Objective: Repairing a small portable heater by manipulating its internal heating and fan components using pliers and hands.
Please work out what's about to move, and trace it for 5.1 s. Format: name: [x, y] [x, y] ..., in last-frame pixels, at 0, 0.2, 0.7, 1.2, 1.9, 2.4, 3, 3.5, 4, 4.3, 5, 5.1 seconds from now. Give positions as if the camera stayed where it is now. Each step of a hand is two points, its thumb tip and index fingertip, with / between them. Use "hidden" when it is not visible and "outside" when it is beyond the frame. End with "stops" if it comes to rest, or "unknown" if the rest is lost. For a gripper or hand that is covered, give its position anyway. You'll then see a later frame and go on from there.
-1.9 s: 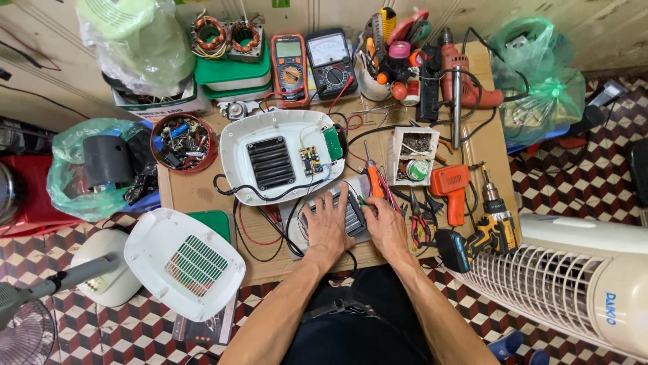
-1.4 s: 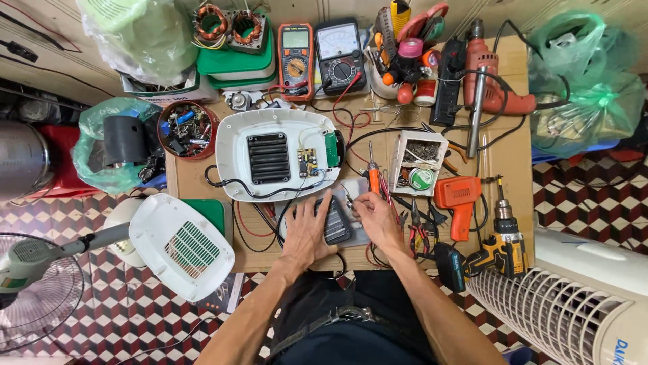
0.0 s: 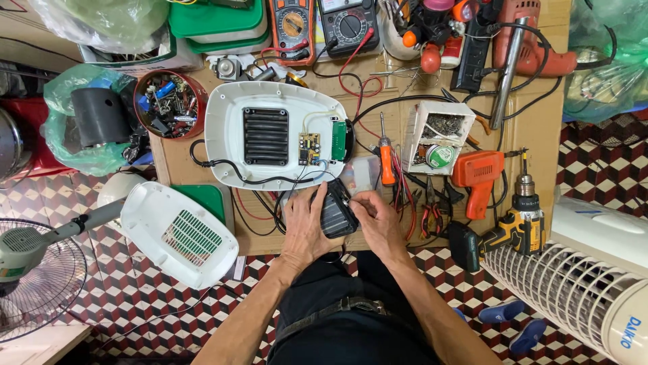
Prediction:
black heater and fan assembly: [335, 211] [334, 211] [334, 212] [334, 212] [333, 212] [335, 210] [342, 201] [346, 196] [347, 194] stops
left hand: [345, 234]/[322, 183] [346, 236]/[323, 183] [346, 237]/[323, 184] [345, 237]/[323, 184] [344, 238]/[321, 186] [348, 240]/[330, 183] [350, 238]/[331, 182] [357, 235]/[338, 177] stops
right hand: [352, 205]/[352, 203] [350, 207]/[351, 203] [349, 209]/[349, 198] [351, 212]/[351, 204] [351, 214]/[351, 204] [362, 204]/[359, 199] [371, 193]/[369, 186] [373, 190]/[369, 185] [376, 186]/[370, 182] stops

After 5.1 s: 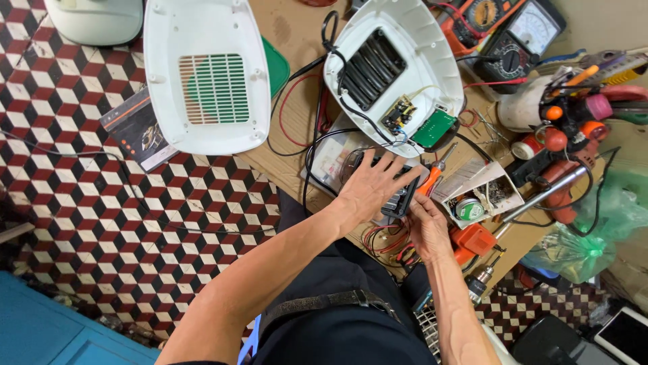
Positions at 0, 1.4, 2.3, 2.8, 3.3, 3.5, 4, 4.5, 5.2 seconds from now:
black heater and fan assembly: [395, 186] [406, 192] [389, 192] [381, 196] [379, 193] stops
left hand: [374, 222]/[420, 165] [384, 216]/[385, 160] [383, 203]/[374, 152] [375, 205]/[368, 157] [372, 204]/[371, 183] [361, 197]/[360, 188] stops
right hand: [413, 201]/[411, 195] [386, 203]/[433, 187] [400, 216]/[405, 197] [379, 229]/[405, 177] [376, 195]/[403, 173] [379, 195]/[405, 173] [375, 194]/[406, 172] [372, 195]/[406, 173] [391, 199]/[406, 172]

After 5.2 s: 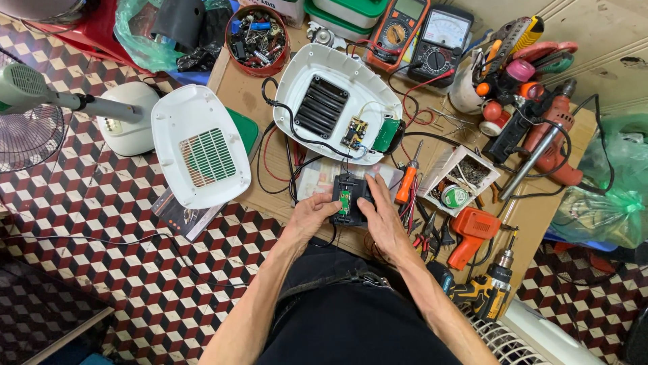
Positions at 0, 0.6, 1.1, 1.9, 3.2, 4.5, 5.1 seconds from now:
left hand: [339, 205]/[339, 203] [339, 203]/[340, 200] [339, 203]/[340, 202] [341, 206]/[343, 201] [339, 207]/[336, 183] [339, 209]/[344, 185] [329, 193]/[341, 198]
right hand: [360, 200]/[370, 175] [358, 206]/[368, 174] [347, 208]/[369, 174] [348, 204]/[372, 173] [357, 198]/[369, 173] [341, 201]/[381, 178] [365, 198]/[380, 183]

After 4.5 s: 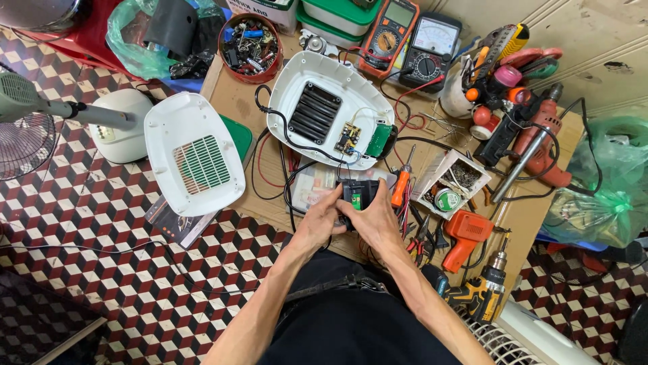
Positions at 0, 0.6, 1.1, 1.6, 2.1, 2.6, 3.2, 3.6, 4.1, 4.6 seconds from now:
black heater and fan assembly: [358, 200] [359, 206] [350, 203] [350, 203] [351, 206] [349, 207] [347, 203] [348, 193] [337, 180] [333, 159]
left hand: [336, 211]/[341, 187] [326, 196]/[338, 200] [328, 198]/[333, 191] [330, 199]/[332, 191] [332, 206]/[320, 183] [307, 179]/[327, 191] [310, 182]/[309, 172] [345, 226]/[356, 185] [332, 214]/[342, 169] [326, 188]/[320, 135]
right hand: [338, 204]/[377, 180] [362, 200]/[377, 185] [382, 195]/[368, 191] [377, 199]/[364, 192] [377, 210]/[366, 196] [372, 208]/[364, 195] [372, 201]/[363, 192] [370, 182]/[366, 187] [382, 154]/[356, 182] [360, 188]/[378, 131]

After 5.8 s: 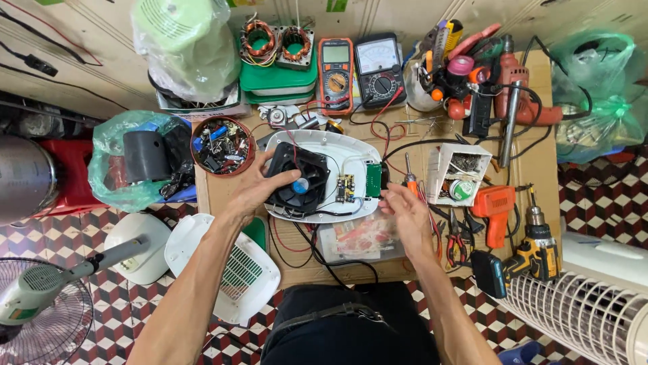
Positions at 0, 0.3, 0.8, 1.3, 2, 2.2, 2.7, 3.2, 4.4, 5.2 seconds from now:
black heater and fan assembly: [297, 179] [289, 179] [290, 179] [283, 169] [285, 173] [283, 177] [291, 181] [295, 185] [305, 191] [322, 203]
left hand: [297, 176]/[279, 151] [281, 171]/[267, 156] [273, 169]/[282, 166] [266, 160]/[267, 151] [267, 165]/[269, 156] [269, 171]/[263, 158] [279, 181]/[263, 164] [285, 188]/[269, 165] [299, 196]/[292, 159] [311, 230]/[301, 168]
right hand: [390, 194]/[386, 185] [371, 205]/[365, 197] [340, 215]/[334, 191] [333, 227]/[329, 214] [327, 252]/[320, 222] [326, 253]/[319, 224] [327, 238]/[322, 219] [333, 162]/[328, 155] [326, 177]/[324, 152] [348, 195]/[346, 173]

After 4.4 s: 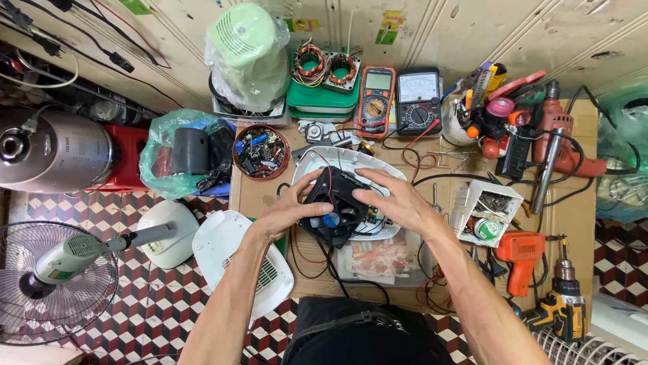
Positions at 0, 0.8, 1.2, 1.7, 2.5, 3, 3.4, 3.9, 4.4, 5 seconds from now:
black heater and fan assembly: [335, 206] [351, 221] [360, 233] [368, 246] [378, 253] [380, 254] [380, 255] [388, 255] [388, 253] [384, 252]
left hand: [329, 210]/[326, 173] [337, 245]/[334, 183] [352, 261]/[350, 197] [360, 280]/[363, 213] [373, 282]/[381, 228] [375, 283]/[382, 233] [372, 289]/[386, 241] [383, 285]/[386, 238] [385, 282]/[390, 236] [387, 286]/[389, 243]
right hand: [358, 196]/[358, 171] [378, 216]/[378, 195] [389, 227]/[388, 213] [399, 246]/[397, 230] [409, 255]/[409, 238] [412, 258]/[411, 248] [414, 260]/[412, 244] [414, 266]/[416, 243] [424, 258]/[403, 252] [432, 253]/[407, 251]

